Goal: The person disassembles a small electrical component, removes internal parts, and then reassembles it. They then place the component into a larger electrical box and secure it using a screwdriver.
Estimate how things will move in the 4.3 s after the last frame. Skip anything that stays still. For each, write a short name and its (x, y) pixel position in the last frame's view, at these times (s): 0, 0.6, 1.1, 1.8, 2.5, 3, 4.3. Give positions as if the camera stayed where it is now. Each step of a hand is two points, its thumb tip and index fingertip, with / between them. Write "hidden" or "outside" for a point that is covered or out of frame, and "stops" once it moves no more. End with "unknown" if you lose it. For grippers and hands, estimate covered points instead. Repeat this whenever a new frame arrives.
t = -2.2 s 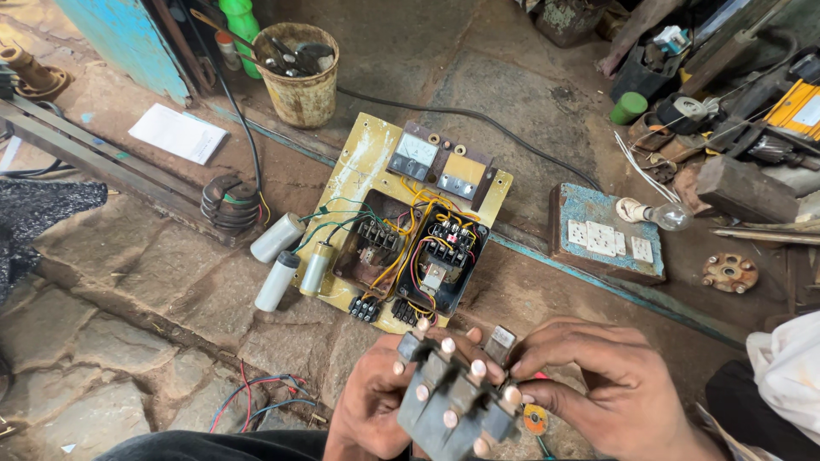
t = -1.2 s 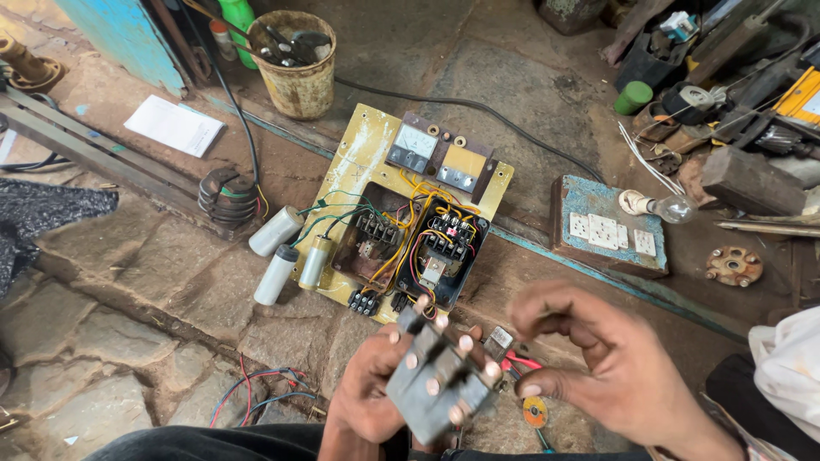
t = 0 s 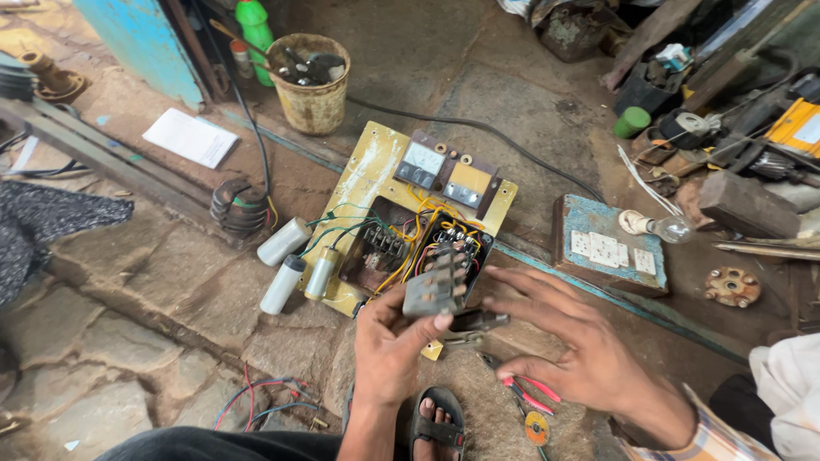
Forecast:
gray contactor contact block: (442, 292) (456, 304) (511, 316) (511, 325) (503, 331) (503, 334) (511, 236)
left hand: (449, 322)/(444, 285) (444, 308)/(456, 294) (513, 349)/(506, 318) (509, 333)/(507, 322) (489, 320)/(493, 321) (490, 326)/(492, 327) (514, 246)/(481, 199)
right hand: (505, 378)/(494, 304) (531, 397)/(524, 339) (528, 347)/(516, 249) (527, 321)/(525, 261) (521, 285)/(507, 293) (517, 286)/(505, 287) (568, 296)/(559, 269)

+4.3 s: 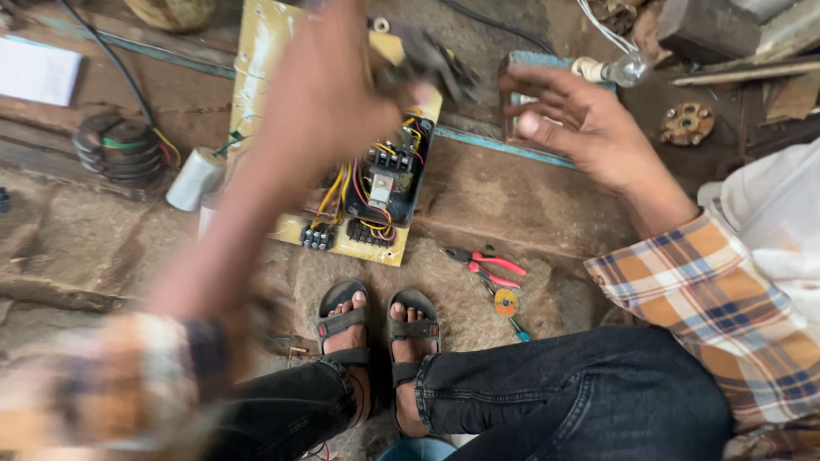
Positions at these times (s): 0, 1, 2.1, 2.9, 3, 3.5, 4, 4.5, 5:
gray contactor contact block: (433, 67) (284, 130) (294, 132) (249, 175) (247, 194) (254, 235) (256, 236) (264, 238) (359, 265)
teal-handled screwdriver: (515, 325) hidden (366, 107) (279, 110) (266, 134) (256, 154) (260, 155) (195, 109) (215, 107)
left hand: (440, 83)/(375, 11) (297, 148)/(257, 118) (309, 145)/(270, 124) (261, 195)/(231, 188) (259, 210)/(230, 203) (264, 253)/(237, 252) (266, 253)/(241, 253) (275, 253)/(250, 251) (354, 273)/(338, 264)
right hand: (522, 136)/(508, 100) (548, 230)/(555, 218) (389, 106)/(398, 82) (294, 111)/(310, 100) (280, 147)/(273, 135) (268, 172)/(219, 158) (267, 179)/(221, 162) (247, 107)/(205, 80) (253, 123)/(236, 88)

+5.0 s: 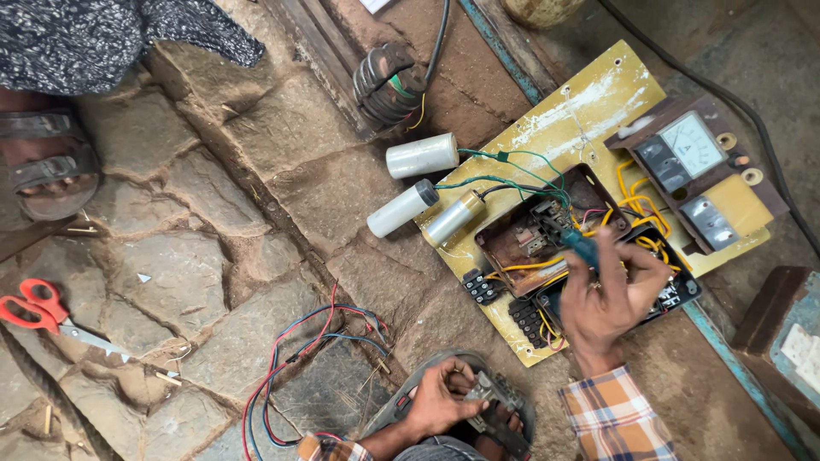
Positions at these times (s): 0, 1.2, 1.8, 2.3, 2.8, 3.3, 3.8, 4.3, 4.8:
gray contactor contact block: (495, 403) (495, 408) (497, 418) (496, 413) (478, 352) (542, 258) (547, 252) (541, 250) (555, 253)
teal-handled screwdriver: (575, 241) (498, 272) (510, 279) (501, 269) (744, 316) (754, 384) (736, 379) (733, 382) (729, 379)
left hand: (485, 407)/(471, 380) (489, 413)/(475, 392) (490, 421)/(478, 398) (487, 417)/(475, 395) (478, 369)/(459, 357) (541, 280)/(529, 260) (543, 277)/(539, 251) (540, 269)/(532, 246) (563, 300)/(555, 269)
right hand: (566, 256)/(599, 233) (496, 294)/(473, 262) (498, 268)/(506, 248) (503, 267)/(502, 251) (803, 335)/(796, 331) outside (813, 404)/outside (813, 405)/outside (810, 394)/outside

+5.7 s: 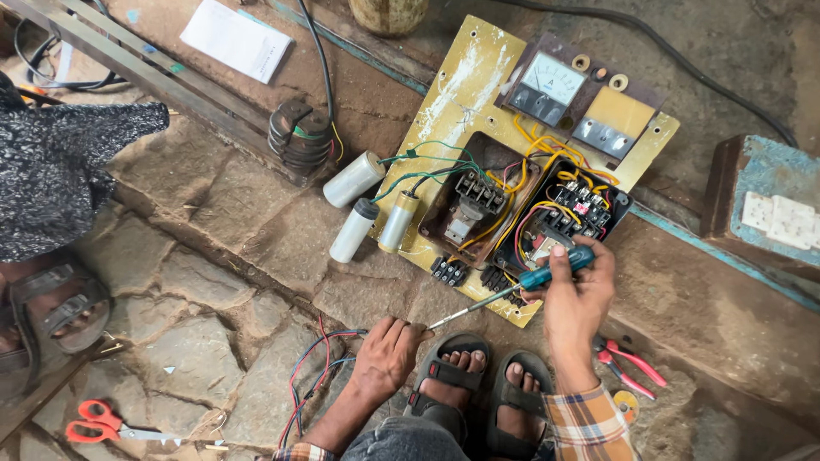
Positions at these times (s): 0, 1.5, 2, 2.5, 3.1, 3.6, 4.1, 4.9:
teal-handled screwdriver: (519, 284) (399, 269) (405, 241) (408, 242) (410, 235) stops
left hand: (421, 338)/(423, 328) (398, 281)/(388, 281) (415, 256)/(398, 261) (421, 256)/(404, 259) (426, 249)/(413, 244) (427, 253)/(420, 240) (430, 250)/(425, 237) (435, 247)/(415, 245)
right hand: (558, 249)/(574, 238) (414, 256)/(401, 253) (420, 226)/(413, 224) (424, 228)/(415, 227) (431, 228)/(417, 225) (431, 219)/(425, 221) (432, 220)/(425, 222) (435, 231)/(422, 219)

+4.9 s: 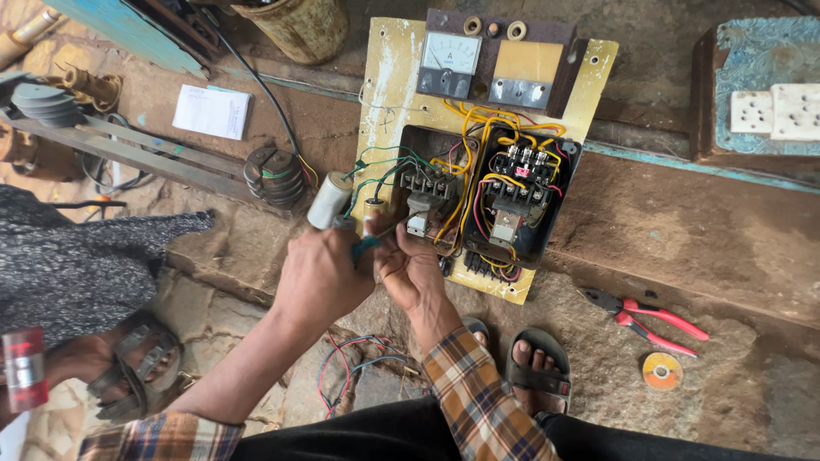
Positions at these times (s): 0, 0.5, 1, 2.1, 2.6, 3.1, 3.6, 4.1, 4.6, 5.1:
gray contactor contact block: (420, 213) (420, 213) (420, 213) (411, 221) (387, 231) (422, 213) stops
teal-handled screwdriver: (368, 242) (378, 238) (388, 229) hidden hidden hidden (391, 239) (390, 242) stops
left hand: (367, 251)/(350, 253) (378, 242)/(364, 247) (379, 261)/(376, 266) (344, 250)/(345, 249) (325, 273)/(323, 264) (381, 260)/(368, 252) (369, 264)/(364, 264) (370, 266)/(361, 259) (372, 270)/(365, 267) (371, 264)/(361, 269)
right hand: (400, 232)/(389, 223) (399, 221)/(392, 221) (405, 221)/(400, 221) (423, 203)/(428, 196) (398, 219)/(408, 210) (423, 229)/(412, 241) (416, 226)/(404, 222) (416, 226)/(404, 224) (417, 226)/(405, 223) (411, 230)/(393, 223)

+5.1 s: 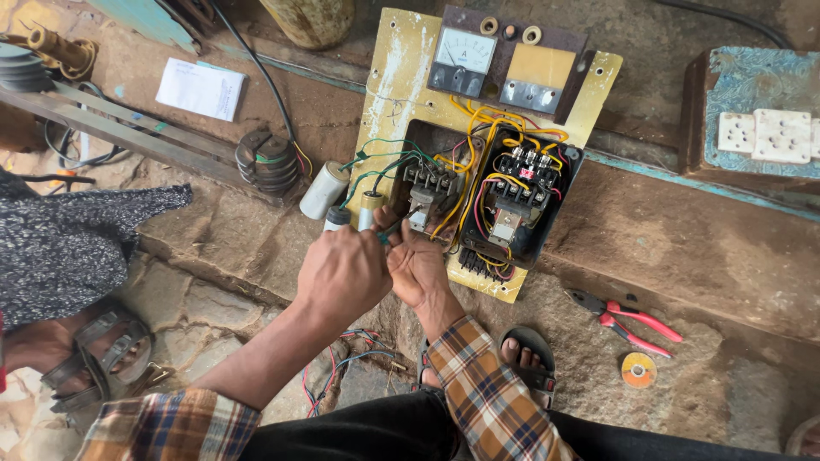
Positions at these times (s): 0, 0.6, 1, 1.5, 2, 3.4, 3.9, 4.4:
teal-handled screwdriver: (383, 237) (380, 242) (381, 249) (411, 259) (447, 322) (441, 209) (440, 200) (440, 198)
left hand: (370, 258)/(359, 262) (381, 249)/(358, 257) (378, 230)/(365, 262) (414, 220)/(411, 205) (423, 207)/(417, 205) (427, 214)/(415, 196) stops
right hand: (407, 226)/(389, 218) (405, 223)/(399, 227) (408, 232)/(399, 228) (421, 233)/(414, 231) (449, 275)/(443, 284) (421, 202)/(427, 186) (423, 198)/(429, 188) (422, 195)/(429, 185)

